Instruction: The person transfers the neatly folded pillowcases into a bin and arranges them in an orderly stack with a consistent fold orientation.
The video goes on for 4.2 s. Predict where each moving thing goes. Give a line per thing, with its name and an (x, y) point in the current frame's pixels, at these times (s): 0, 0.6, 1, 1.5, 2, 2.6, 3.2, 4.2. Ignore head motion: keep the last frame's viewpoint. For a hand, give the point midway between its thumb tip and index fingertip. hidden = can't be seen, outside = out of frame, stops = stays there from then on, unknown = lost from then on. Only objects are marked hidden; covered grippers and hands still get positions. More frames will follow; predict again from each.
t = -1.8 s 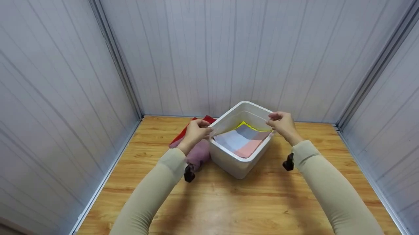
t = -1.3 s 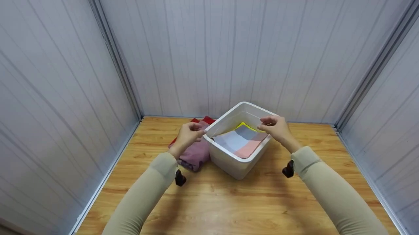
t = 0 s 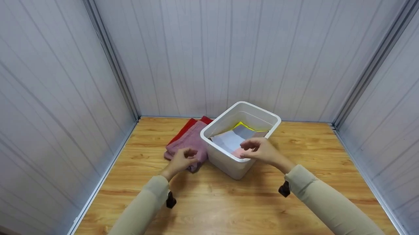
left hand: (196, 154) (197, 159) (196, 160) (194, 164) (192, 162) (191, 160) (177, 165) (186, 163)
right hand: (239, 150) (232, 159) stops

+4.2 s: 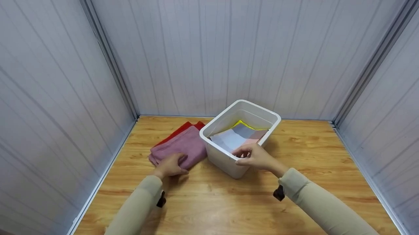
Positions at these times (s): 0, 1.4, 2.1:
left hand: (186, 162) (172, 155) (161, 150)

